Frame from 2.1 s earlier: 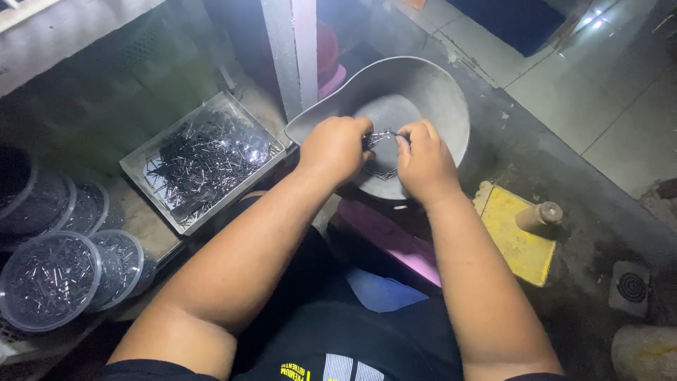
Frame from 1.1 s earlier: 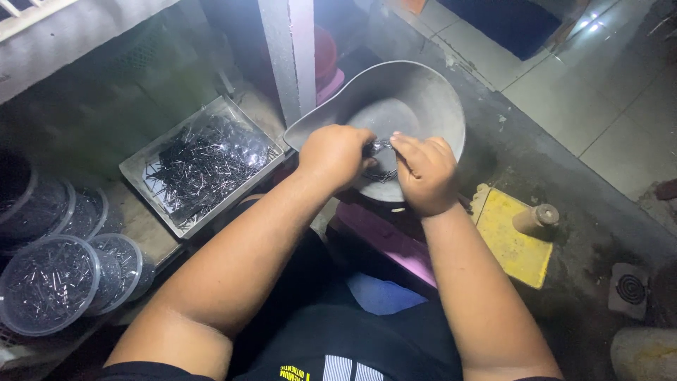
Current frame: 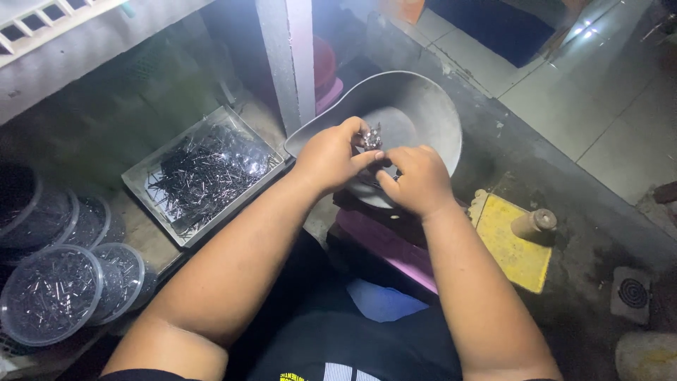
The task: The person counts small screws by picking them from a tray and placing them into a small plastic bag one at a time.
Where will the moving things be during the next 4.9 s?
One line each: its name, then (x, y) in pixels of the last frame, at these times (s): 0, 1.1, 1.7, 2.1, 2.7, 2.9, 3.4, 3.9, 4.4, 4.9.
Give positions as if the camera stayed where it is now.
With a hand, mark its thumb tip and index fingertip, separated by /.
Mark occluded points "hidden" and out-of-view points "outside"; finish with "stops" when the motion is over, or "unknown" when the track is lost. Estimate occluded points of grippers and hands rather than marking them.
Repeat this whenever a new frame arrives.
left hand: (378, 159)/(366, 137) (377, 155)/(375, 138) (376, 152)/(374, 135) (383, 159)/(376, 132) (370, 160)/(376, 129) (379, 163)/(377, 127) (369, 155)/(369, 137) (359, 152)/(357, 136) (362, 156)/(359, 141) (364, 156)/(359, 143)
right hand: (374, 168)/(383, 160) (381, 173)/(386, 158) (376, 167)/(386, 158) (376, 167)/(391, 161) (374, 171)/(383, 155) (378, 166)/(389, 163) (400, 162)/(387, 149) (387, 184)/(391, 178) (382, 190)/(388, 188) (384, 181)/(389, 182)

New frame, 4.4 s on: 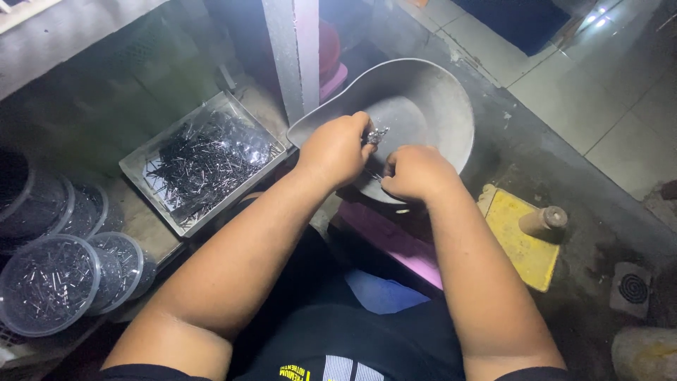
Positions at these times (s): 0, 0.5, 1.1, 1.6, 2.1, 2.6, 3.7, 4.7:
right hand: (386, 183)/(392, 181) (388, 174)/(393, 175) (415, 137)/(415, 135) (409, 143)/(407, 140) (408, 139)/(405, 135) (424, 132)/(421, 130) (405, 150)/(400, 125) (388, 179)/(395, 174)

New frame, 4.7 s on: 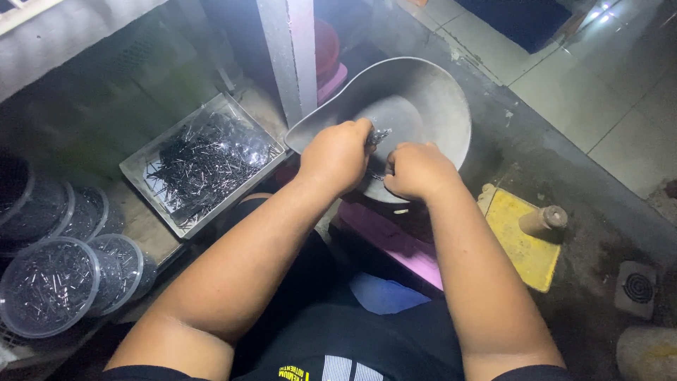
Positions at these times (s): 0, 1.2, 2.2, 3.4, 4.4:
small clear plastic bag of screws: (378, 135) (379, 140) (379, 146) (387, 131) (201, 161)
left hand: (362, 150)/(361, 140) (367, 153)/(365, 139) (369, 156)/(366, 147) (385, 148)/(382, 119) (199, 173)/(188, 154)
right hand: (386, 179)/(393, 174) (405, 139)/(399, 136) (394, 149)/(388, 134) (390, 155)/(393, 145) (214, 180)/(230, 175)

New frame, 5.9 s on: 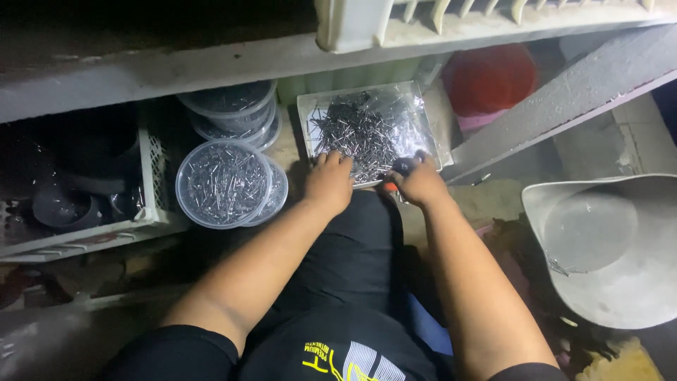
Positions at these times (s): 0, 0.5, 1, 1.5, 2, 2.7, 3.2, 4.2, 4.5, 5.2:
small clear plastic bag: hidden hidden (439, 159) (559, 206) (627, 255) (649, 242) (644, 238) (622, 243) (626, 245) (630, 246)
left hand: (352, 180)/(348, 165) (374, 166)/(369, 150) (427, 141)/(425, 136) (550, 178)/(546, 176) (671, 237)/(662, 235) (629, 261)/(655, 238) (605, 235)/(616, 221) (591, 237)/(599, 229) (605, 234)/(609, 227) (622, 224)/(613, 225)
right hand: (390, 174)/(400, 162) (400, 167)/(402, 154) (453, 179)/(455, 165) (570, 230)/(573, 222) (614, 264)/(632, 245) (642, 251)/(638, 244) (643, 259)/outside (629, 251)/(642, 247) (640, 250)/(641, 252) (652, 262)/(644, 267)

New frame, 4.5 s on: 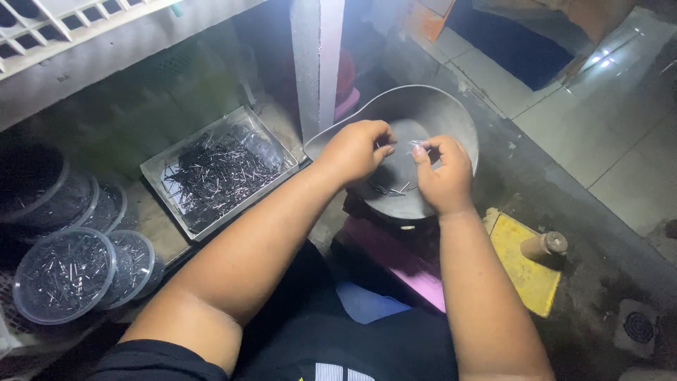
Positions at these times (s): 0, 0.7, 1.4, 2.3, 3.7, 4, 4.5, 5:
small bunch of metal screws: (391, 190) (391, 190) (391, 190) hidden hidden hidden (432, 138) (417, 140)
right hand: (418, 146)/(422, 147) (422, 150)/(421, 156) (433, 147)/(432, 150) (386, 193)/(389, 189) (386, 199)/(397, 196) (394, 177)/(399, 172) (437, 140)/(434, 138) (434, 147)/(422, 141)

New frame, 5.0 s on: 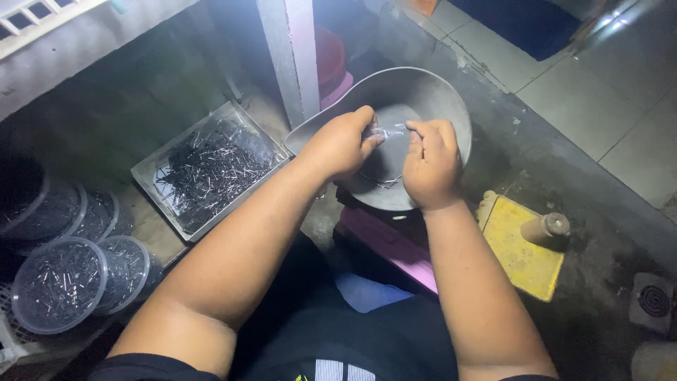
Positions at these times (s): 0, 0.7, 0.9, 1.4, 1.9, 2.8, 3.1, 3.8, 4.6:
small clear plastic bag: (389, 133) (387, 138) (387, 139) (390, 141) (393, 133) (382, 121) (385, 130) (388, 136) (382, 129)
left hand: (376, 141)/(372, 128) (378, 148)/(374, 136) (378, 151)/(376, 138) (382, 151)/(380, 140) (387, 146)/(382, 142) (377, 131)/(369, 125) (376, 138)/(369, 133) stops
right hand: (421, 132)/(408, 126) (405, 139)/(404, 124) (404, 138)/(400, 125) (412, 137)/(416, 123) (425, 133)/(427, 124) (384, 186)/(392, 175) (382, 188)/(394, 179) (386, 190)/(397, 184) (385, 189)/(389, 179)

